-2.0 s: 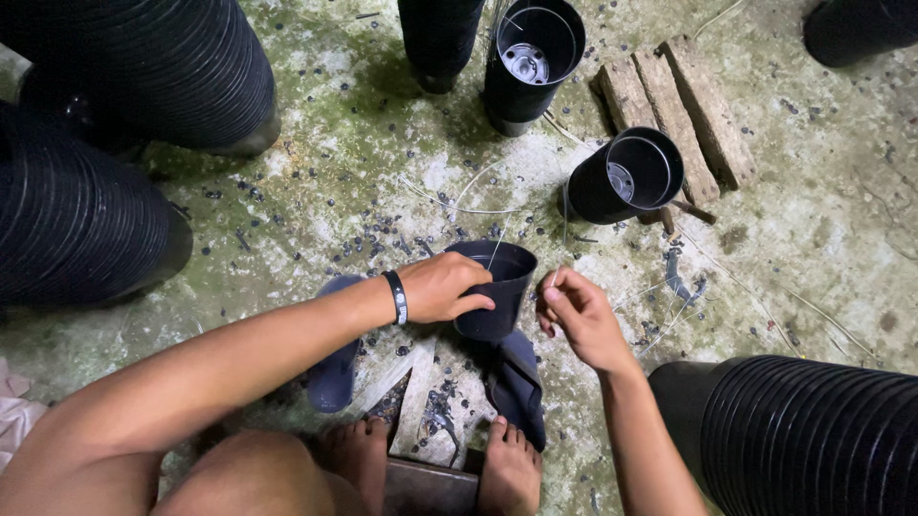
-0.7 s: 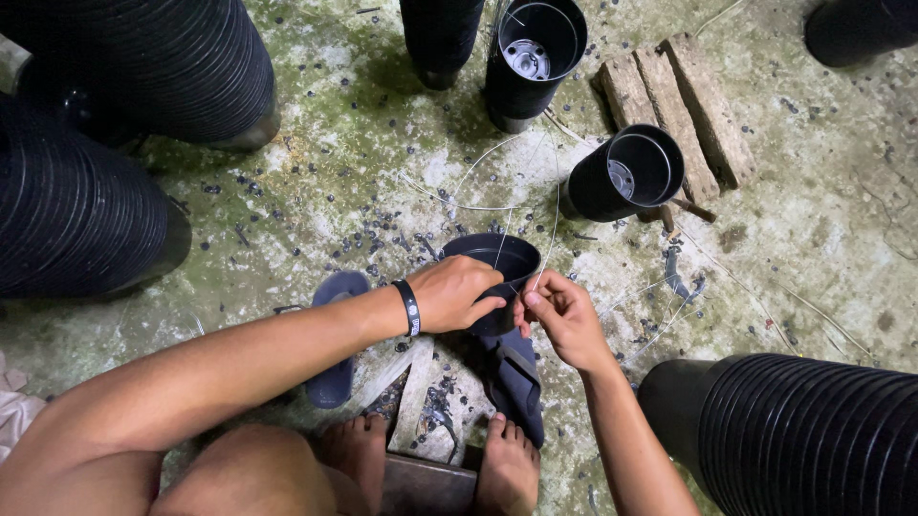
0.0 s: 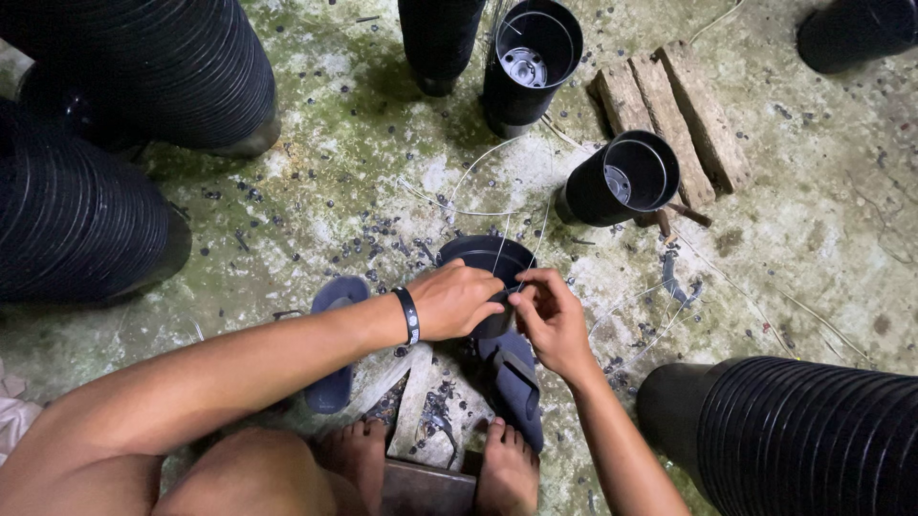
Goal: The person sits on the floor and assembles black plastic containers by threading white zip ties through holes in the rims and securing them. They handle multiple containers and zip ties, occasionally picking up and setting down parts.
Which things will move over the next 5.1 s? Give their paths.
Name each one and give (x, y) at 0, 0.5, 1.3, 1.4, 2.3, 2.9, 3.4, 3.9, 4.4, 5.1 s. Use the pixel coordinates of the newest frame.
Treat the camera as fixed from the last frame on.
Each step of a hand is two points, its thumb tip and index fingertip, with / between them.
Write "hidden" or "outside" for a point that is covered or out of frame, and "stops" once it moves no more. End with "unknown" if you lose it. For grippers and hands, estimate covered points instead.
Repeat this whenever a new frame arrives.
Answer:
black plastic pot: (486, 282) (492, 278) (496, 288) (494, 288) (497, 287) (495, 288) (495, 307) (498, 308) (502, 307) (500, 316)
thin white wire hanger: (516, 181) (540, 184) (549, 191) (547, 192) (553, 175) (563, 179) (583, 185) (559, 180) (562, 180) (530, 205)
left hand: (499, 311)/(493, 297) (495, 318)/(497, 304) (498, 314)/(494, 302) (496, 314)/(493, 302) (504, 314)/(491, 302) (498, 307)/(496, 294) (506, 319)/(504, 306) (516, 320)/(508, 312) (512, 311)/(506, 308) (514, 301)/(511, 298)
right hand: (513, 299)/(518, 284) (507, 303)/(523, 297) (504, 307)/(512, 303) (504, 310)/(511, 304) (503, 311)/(508, 303) (503, 302)/(509, 294) (533, 288)/(532, 281) (529, 290)/(522, 281) (522, 309)/(524, 302) (519, 307)/(522, 299)

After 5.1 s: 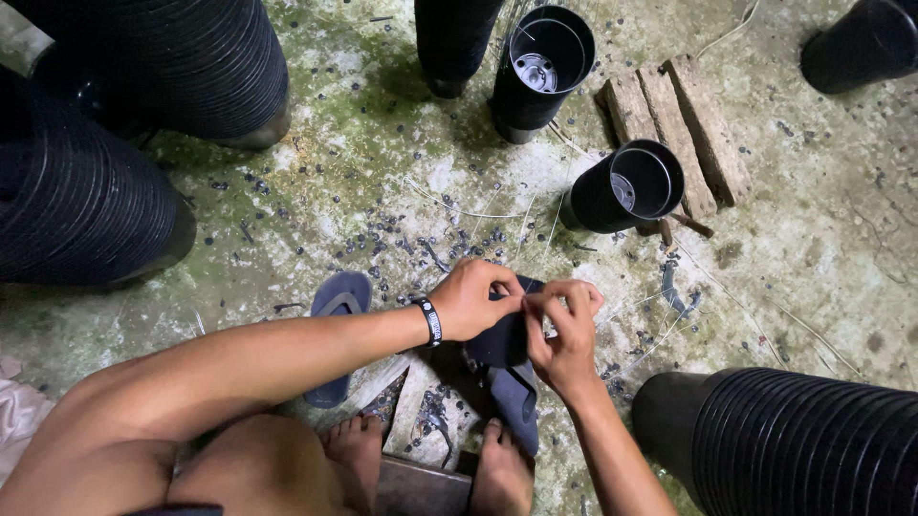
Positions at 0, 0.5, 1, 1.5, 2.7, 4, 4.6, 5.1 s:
black plastic pot: (503, 315) (504, 307) (508, 323) (508, 327) (504, 308) (518, 349) (524, 310) (529, 295)
thin white wire hanger: (538, 208) (590, 194) (580, 195) (570, 196) (585, 178) (507, 168) (591, 190) (609, 166)
left hand: (518, 301)/(515, 299) (521, 313)/(514, 306) (526, 316)/(531, 304) (525, 319)/(536, 303) (525, 324)/(515, 311) (535, 339)/(539, 339) (542, 321)/(538, 303) (530, 306)/(530, 302)
right hand: (523, 307)/(527, 299) (537, 302)/(534, 291) (544, 294)/(542, 296) (547, 291)/(546, 297) (538, 296)/(537, 300) (554, 315)/(555, 318) (561, 290)/(560, 290) (553, 290)/(554, 291)

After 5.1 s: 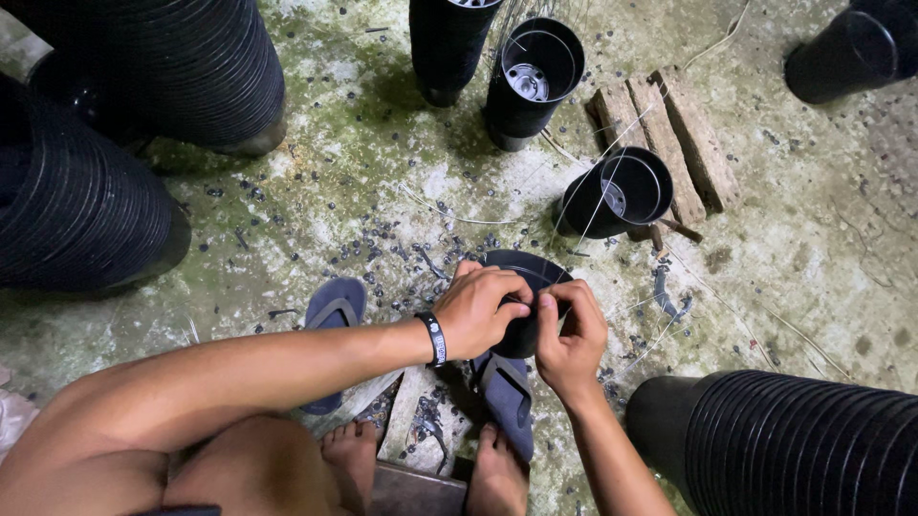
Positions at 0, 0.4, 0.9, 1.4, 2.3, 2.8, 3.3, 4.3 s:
black plastic pot: (522, 301) (514, 291) (478, 340) (460, 336) (451, 333) (468, 298) (587, 51) (545, 56)
thin white wire hanger: (598, 175) (587, 192) (480, 247) (442, 218) (409, 210) (452, 207) (620, 40) (557, 28)
left hand: (523, 312)/(523, 308) (499, 292)/(498, 287) (484, 226)/(491, 196) (429, 151)/(445, 174) (389, 109)/(408, 135) (443, 95)/(463, 109) (428, 384)/(426, 379) (398, 459)/(397, 448)
right hand: (546, 296)/(547, 297) (533, 324)/(546, 299) (482, 370)/(464, 349) (458, 376)/(438, 356) (454, 389)/(433, 374) (493, 352)/(466, 332) (573, 127)/(568, 105) (559, 170)/(592, 128)

